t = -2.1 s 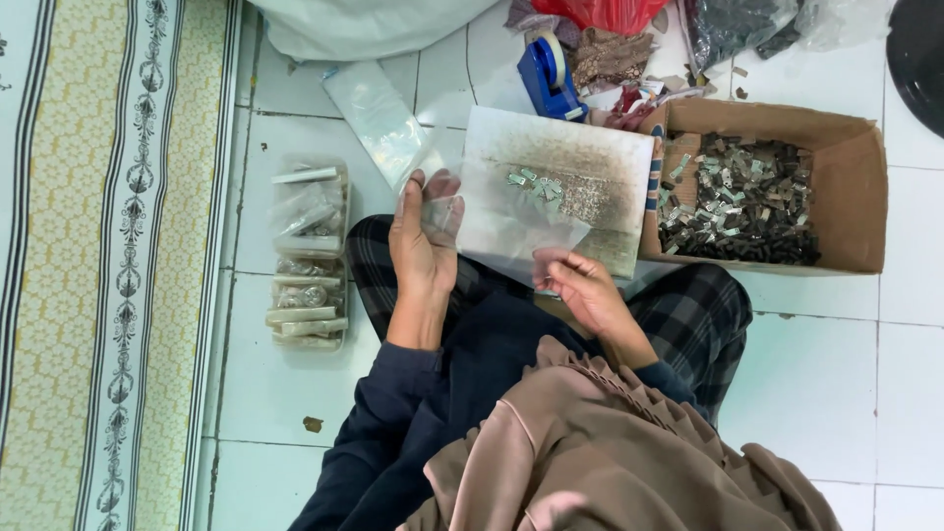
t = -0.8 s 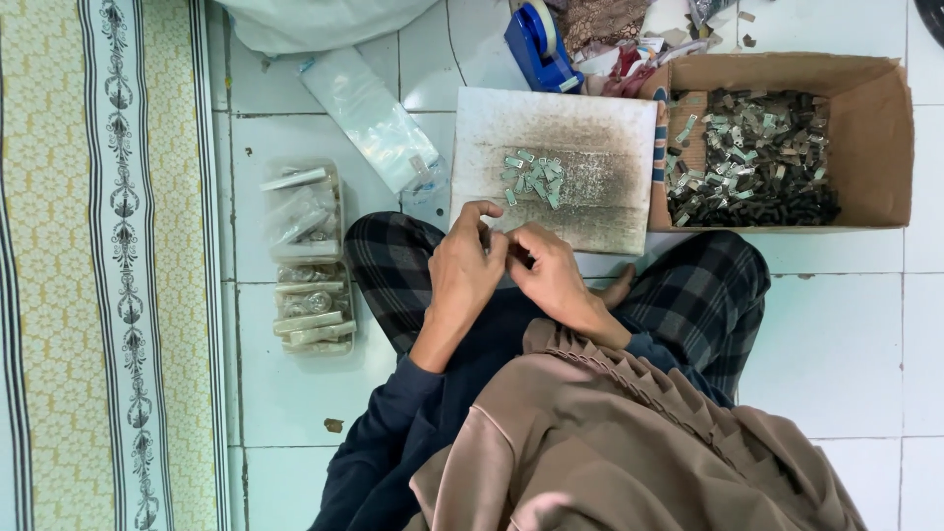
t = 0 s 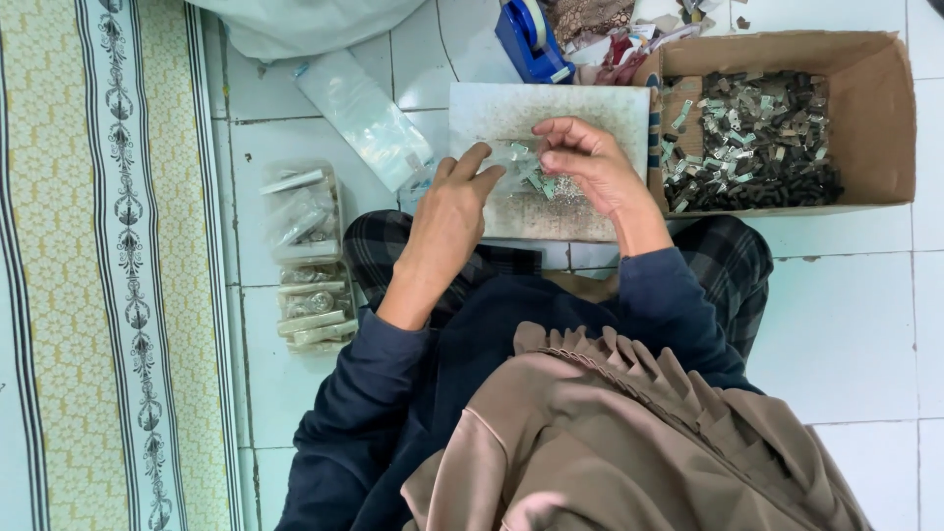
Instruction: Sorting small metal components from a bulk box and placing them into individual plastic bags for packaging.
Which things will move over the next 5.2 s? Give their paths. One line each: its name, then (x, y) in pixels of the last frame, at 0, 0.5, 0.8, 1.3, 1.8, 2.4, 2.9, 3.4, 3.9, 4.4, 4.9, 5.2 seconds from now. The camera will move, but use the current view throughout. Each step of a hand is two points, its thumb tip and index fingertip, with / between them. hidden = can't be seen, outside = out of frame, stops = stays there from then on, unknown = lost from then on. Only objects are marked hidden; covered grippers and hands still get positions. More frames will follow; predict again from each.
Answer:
small clear plastic bag: (509, 165) (493, 203) (509, 204) (498, 203) (483, 198) (491, 200) (489, 205) (499, 204) (482, 206) (499, 208) (496, 202) (481, 212)
left hand: (470, 187)/(499, 171) (469, 208)/(483, 180) (488, 212)/(500, 185) (475, 208)/(487, 178) (451, 217)/(465, 172) (466, 214)/(472, 175) (464, 217)/(476, 179) (478, 216)/(486, 180) (452, 238)/(459, 181) (479, 219)/(486, 183) (473, 211)/(479, 174) (457, 223)/(462, 183)
right hand: (541, 160)/(536, 128) (537, 189)/(545, 182) (546, 181)/(551, 176) (547, 198)/(555, 187) (556, 197)/(561, 196) (538, 173)/(533, 163) (514, 196)/(513, 188) (524, 190)/(528, 182) (541, 180)/(538, 171) (540, 181)/(546, 175) (528, 157)/(531, 151) (515, 159)/(510, 145)

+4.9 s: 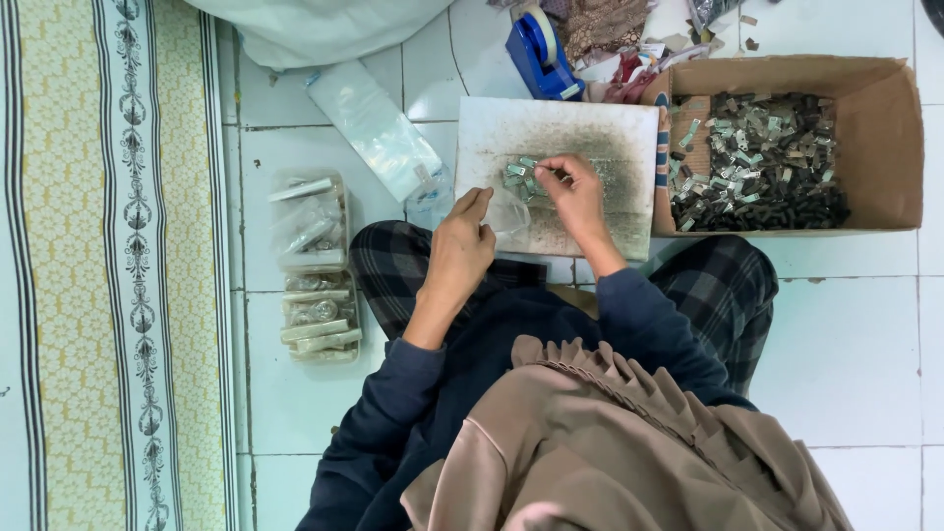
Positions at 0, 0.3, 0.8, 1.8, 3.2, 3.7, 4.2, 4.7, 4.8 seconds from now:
small clear plastic bag: (504, 215) (490, 225) (465, 243) (388, 156) (523, 206) (509, 180) (504, 190) stops
left hand: (482, 224)/(488, 188) (465, 236)/(471, 197) (447, 267)/(447, 224) (370, 174)/(359, 139) (502, 226)/(508, 176) (487, 201)/(489, 157) (481, 205)/(485, 160) (488, 201)/(488, 164) (486, 209)/(486, 166)
right hand: (537, 171)/(540, 165) (523, 172)/(518, 158) (464, 144)/(465, 139) (436, 119)/(440, 122) (532, 157)/(542, 157) (543, 150)/(544, 142) (517, 167)/(519, 165) (520, 167)/(523, 154) (537, 156)/(538, 147)

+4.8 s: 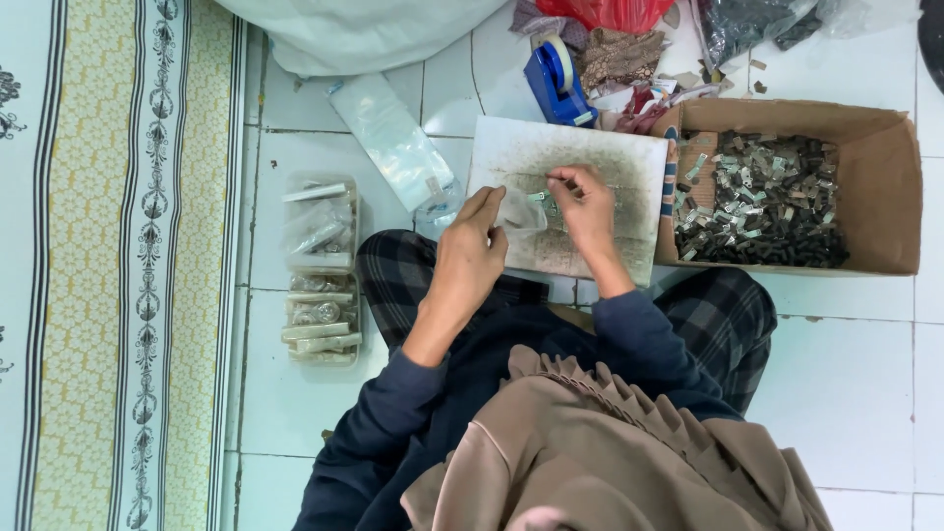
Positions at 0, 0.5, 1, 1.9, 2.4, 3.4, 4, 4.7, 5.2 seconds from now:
small clear plastic bag: (519, 214) (512, 218) (510, 218) (520, 206) (514, 184) (527, 181) (533, 180) (521, 187) (536, 196)
small flat metal piece: hidden hidden hidden hidden hidden hidden hidden (587, 205) (541, 187)
left hand: (496, 230)/(499, 188) (488, 234)/(494, 191) (489, 226)/(492, 191) (503, 217)/(508, 176) (484, 200)/(490, 154) (495, 207)/(506, 152) (496, 212)/(508, 153) (492, 197)/(503, 156) (508, 205)/(519, 166)
right hand: (548, 180)/(550, 173) (546, 201)/(552, 194) (536, 190)/(538, 183) (531, 195)/(535, 183) (621, 187)/(621, 177) (569, 197)/(575, 190) (578, 177)/(581, 167) (570, 205)/(579, 202) (553, 186)/(563, 172)

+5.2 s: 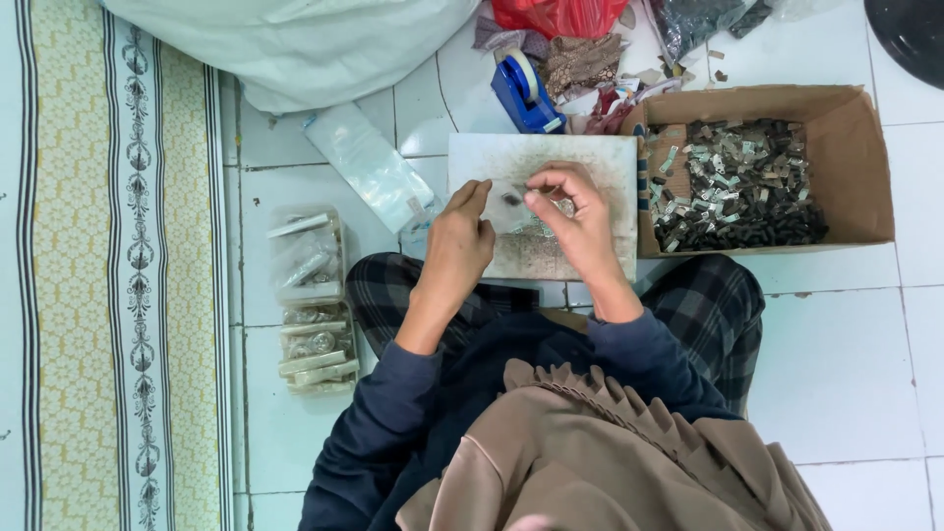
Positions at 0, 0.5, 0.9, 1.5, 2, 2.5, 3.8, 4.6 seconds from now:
small flat metal piece: hidden hidden hidden hidden (564, 208) (501, 188) hidden hidden
right hand: (523, 196)/(531, 181) (535, 193)/(544, 189) (537, 188)/(540, 187) (549, 186)/(550, 178) (553, 208)/(558, 206) (533, 172)/(536, 166) (552, 157)/(550, 145) (525, 215)/(536, 206)

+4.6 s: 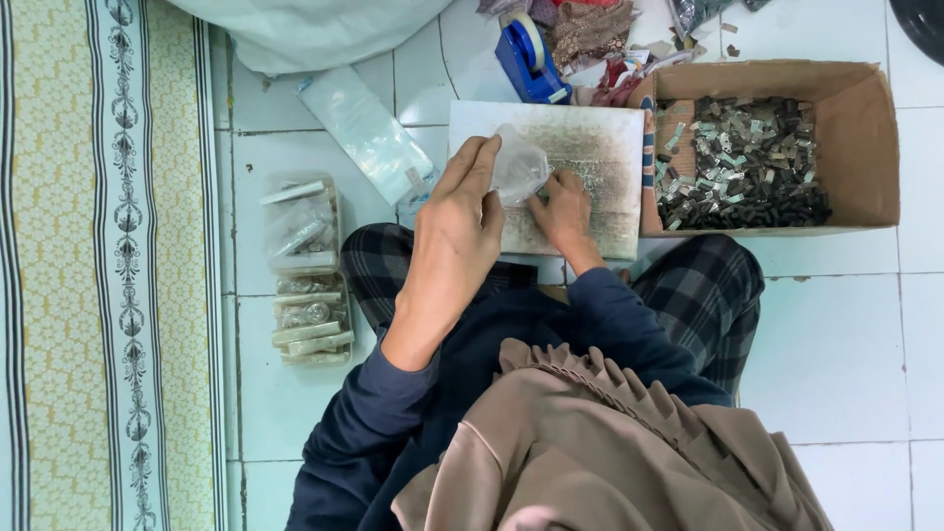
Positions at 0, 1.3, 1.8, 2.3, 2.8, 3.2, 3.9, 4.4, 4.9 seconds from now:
right hand: (530, 193)/(541, 183) (548, 178)/(550, 169) (556, 172)/(560, 171) (561, 138)/(559, 125) (561, 204)/(564, 190) (563, 188)/(570, 182) (559, 204)/(565, 186) (563, 187)/(570, 182) (562, 154)/(565, 142)

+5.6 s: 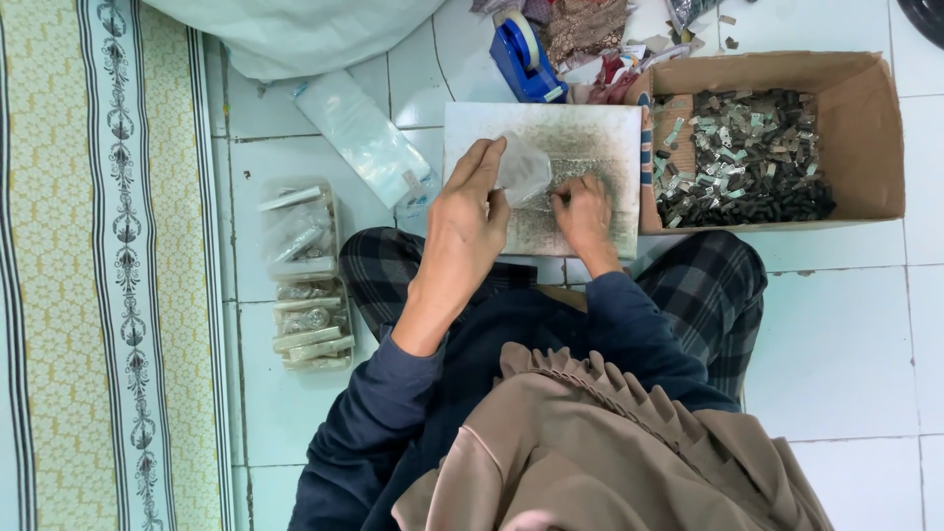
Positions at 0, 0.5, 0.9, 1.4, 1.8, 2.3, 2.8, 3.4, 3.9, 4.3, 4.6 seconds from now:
small clear plastic bag: (522, 170) (518, 178) (521, 163) (525, 169) (516, 173) (524, 159) (516, 164) (524, 158) (511, 163) (508, 160) (497, 155)
small flat metal piece: (563, 198) (533, 157) hidden hidden hidden hidden hidden hidden hidden hidden hidden
small flat metal piece: hidden hidden hidden (566, 174) (534, 151) hidden hidden hidden hidden hidden hidden
small flat metal piece: hidden hidden hidden hidden hidden hidden hidden hidden hidden (565, 144) (482, 161)
left hand: (493, 194)/(499, 139) (496, 193)/(499, 148) (491, 193)/(499, 132) (495, 196)/(502, 138) (490, 189)/(495, 141) (492, 190)/(500, 129) (491, 189)/(494, 134) (493, 188)/(498, 127) (483, 183)/(485, 133) (484, 181)/(485, 129) (480, 175)/(478, 124)
right hand: (555, 197)/(562, 195) (531, 165)/(537, 151) (553, 172)/(548, 161) (558, 171)/(557, 164) (545, 141)/(543, 127) (539, 181)/(548, 172) (560, 146)/(561, 141) (546, 164)/(547, 155) (529, 197)/(540, 191) (556, 153)/(561, 154) (511, 152)/(515, 137)

